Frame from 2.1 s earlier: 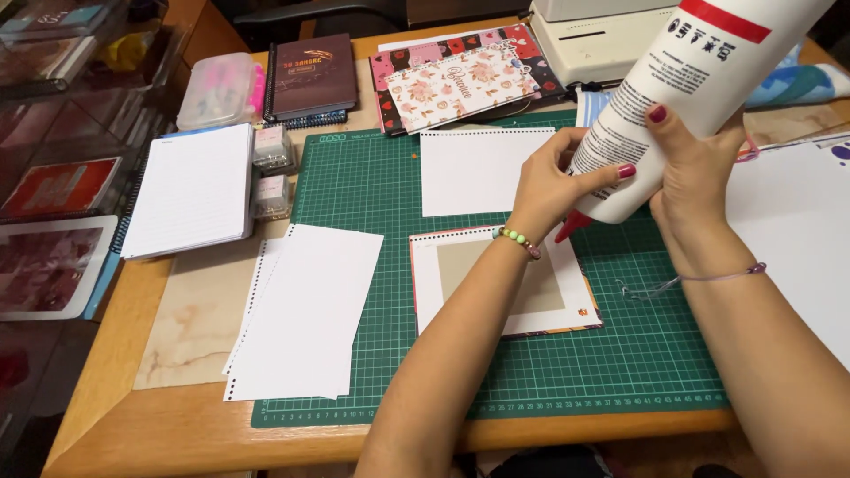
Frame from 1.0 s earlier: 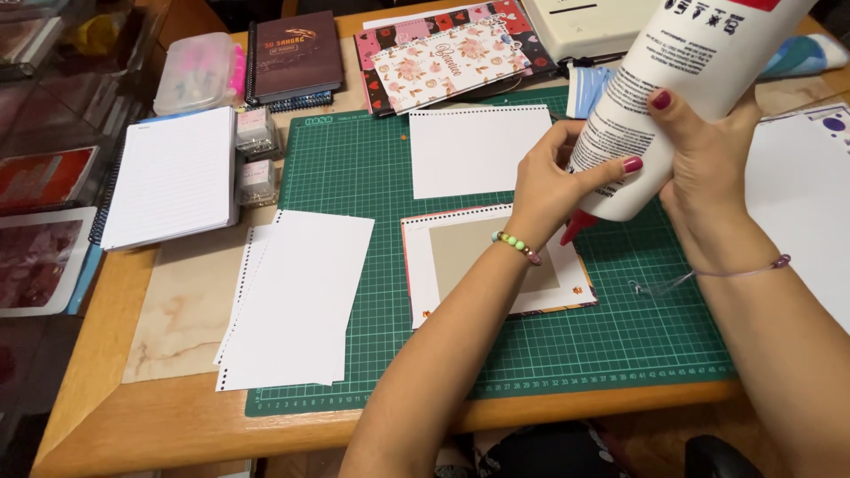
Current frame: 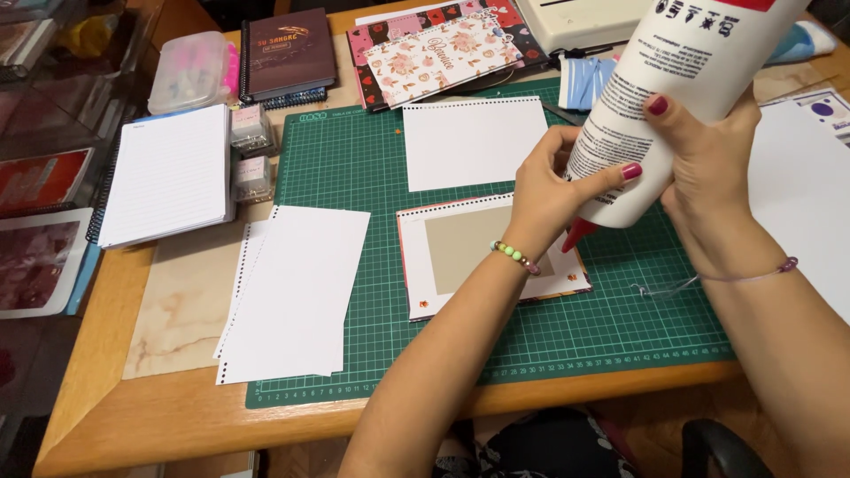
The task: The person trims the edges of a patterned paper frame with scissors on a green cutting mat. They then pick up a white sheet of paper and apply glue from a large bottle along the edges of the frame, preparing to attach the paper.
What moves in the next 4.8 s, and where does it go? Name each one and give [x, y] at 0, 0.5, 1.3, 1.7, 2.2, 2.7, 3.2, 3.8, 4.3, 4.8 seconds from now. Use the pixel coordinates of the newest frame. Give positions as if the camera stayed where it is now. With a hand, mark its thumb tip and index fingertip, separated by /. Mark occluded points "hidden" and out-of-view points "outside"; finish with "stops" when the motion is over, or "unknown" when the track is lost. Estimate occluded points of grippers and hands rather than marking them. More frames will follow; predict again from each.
large white glue bottle with red nozzle: [673, 90] [678, 100] [669, 118] [684, 119] [682, 117] [663, 113] [637, 118] [593, 130] [560, 134] [527, 146]
left hand: [630, 171]/[599, 148] [635, 183]/[602, 160] [633, 198]/[594, 183] [647, 202]/[606, 184] [647, 198]/[603, 180] [632, 194]/[591, 173] [618, 197]/[575, 178] [582, 210]/[540, 193] [551, 217]/[512, 197] [519, 225]/[486, 204]
right hand: [649, 95]/[686, 51] [655, 106]/[694, 61] [650, 123]/[678, 85] [665, 126]/[690, 84] [663, 121]/[690, 79] [644, 119]/[668, 70] [628, 125]/[653, 70] [579, 142]/[599, 82] [539, 153]/[568, 82] [503, 167]/[545, 91]

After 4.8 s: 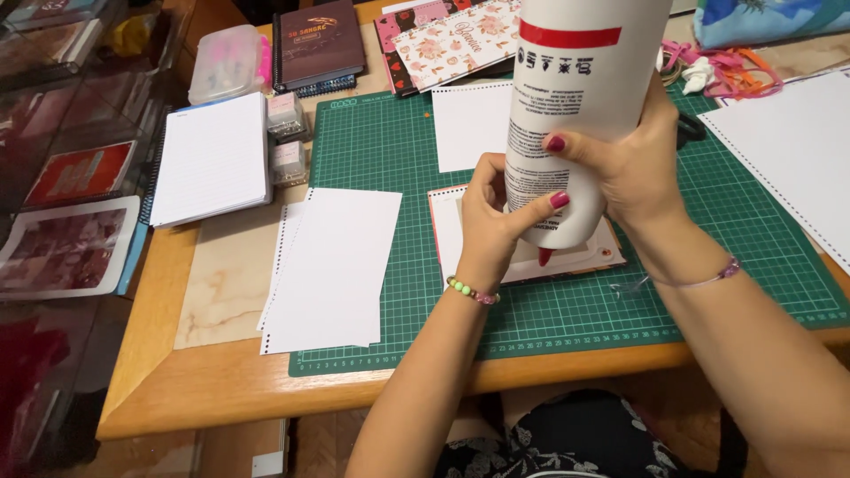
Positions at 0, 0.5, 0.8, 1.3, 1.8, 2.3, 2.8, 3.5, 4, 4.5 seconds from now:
large white glue bottle with red nozzle: [571, 117] [532, 124] [519, 128] [491, 131] [459, 137] [439, 143] [420, 146] [437, 127] [454, 129] [468, 140]
left hand: [562, 197]/[526, 179] [527, 202]/[494, 182] [515, 205]/[482, 185] [489, 211]/[455, 195] [463, 215]/[431, 200] [445, 220]/[415, 205] [430, 222]/[396, 208] [439, 206]/[409, 189] [454, 206]/[422, 191] [467, 218]/[433, 201]
right hand: [548, 136]/[590, 60] [508, 143]/[549, 69] [495, 147]/[533, 71] [465, 152]/[503, 75] [433, 159]/[468, 86] [412, 168]/[445, 97] [392, 170]/[427, 96] [408, 148]/[443, 76] [423, 150]/[459, 80] [441, 160]/[475, 87]

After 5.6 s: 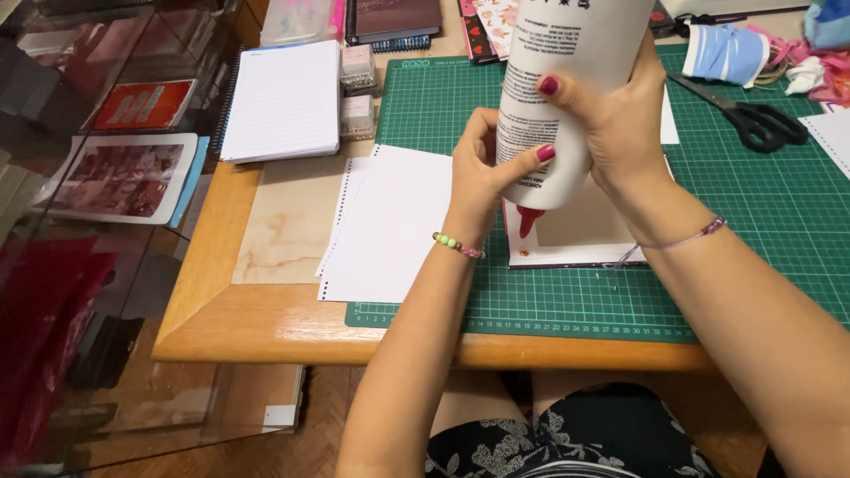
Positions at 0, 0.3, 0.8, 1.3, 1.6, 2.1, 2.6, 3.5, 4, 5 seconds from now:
large white glue bottle with red nozzle: [567, 69] [566, 69] [578, 68] [594, 57] [607, 46] [601, 58] [609, 62] [631, 72] [635, 88] [747, 106]
left hand: [548, 152]/[514, 136] [547, 151]/[513, 137] [547, 150]/[520, 127] [554, 139]/[531, 115] [562, 128]/[544, 89] [555, 134]/[541, 89] [561, 135]/[546, 93] [577, 148]/[557, 113] [580, 169]/[561, 130] [607, 173]/[611, 117]
right hand: [540, 80]/[587, 18] [541, 80]/[589, 20] [548, 83]/[609, 18] [560, 72]/[633, 12] [572, 62]/outside [566, 79]/[643, 12] [572, 78]/[651, 10] [598, 85]/[668, 22] [603, 102]/[673, 45] [687, 179]/[789, 76]

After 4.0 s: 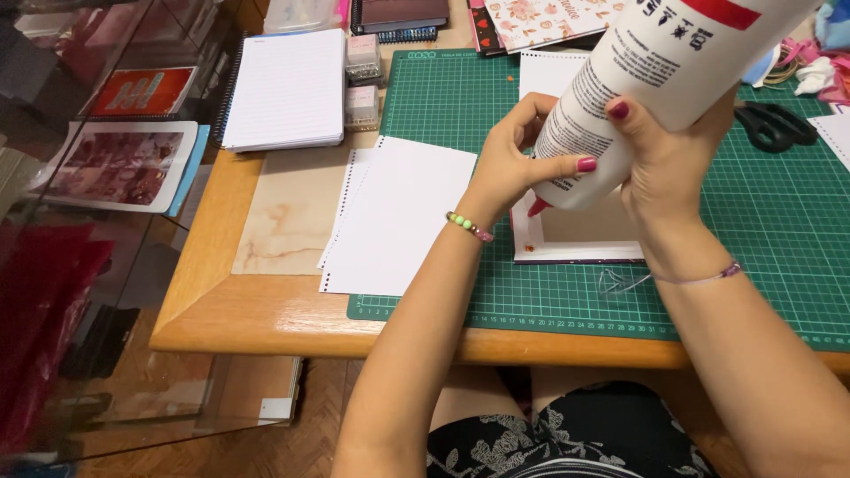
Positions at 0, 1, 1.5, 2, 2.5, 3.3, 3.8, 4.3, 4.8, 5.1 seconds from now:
large white glue bottle with red nozzle: [648, 82] [762, 103] [844, 77] [746, 84] [578, 82] [478, 23] [469, 13] [461, 12] stops
left hand: [590, 164]/[571, 124] [618, 168]/[622, 111] [621, 195]/[623, 211] [719, 137]/[686, 104] [537, 47]/[507, 59] outside outside [482, 40]/[412, 16] [535, 177]/[504, 149] [530, 170]/[499, 148]
right hand: [616, 96]/[690, 37] [698, 177]/[807, 73] outside [792, 69]/[750, 58] [710, 74]/[682, 80] [494, 51]/outside [468, 27]/outside [571, 81]/[556, 42] [704, 161]/[694, 132] [716, 154]/[718, 128]

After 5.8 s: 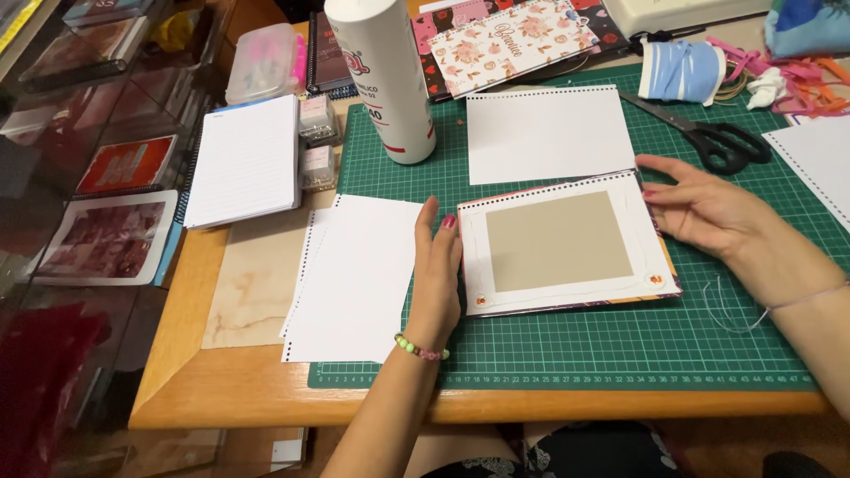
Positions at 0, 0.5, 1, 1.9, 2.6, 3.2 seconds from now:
notebook cover with white paper frame and gray center: [559, 242] [533, 158] [520, 171] [530, 208] stops
left hand: [447, 221]/[433, 199] [486, 188]/[473, 173] [487, 183]/[446, 136] [499, 207]/[470, 143] stops
right hand: [650, 197]/[636, 160] [642, 180]/[674, 124] [672, 124]/[662, 94] [633, 163]/[613, 116] [630, 174]/[609, 127] [637, 164]/[613, 117]

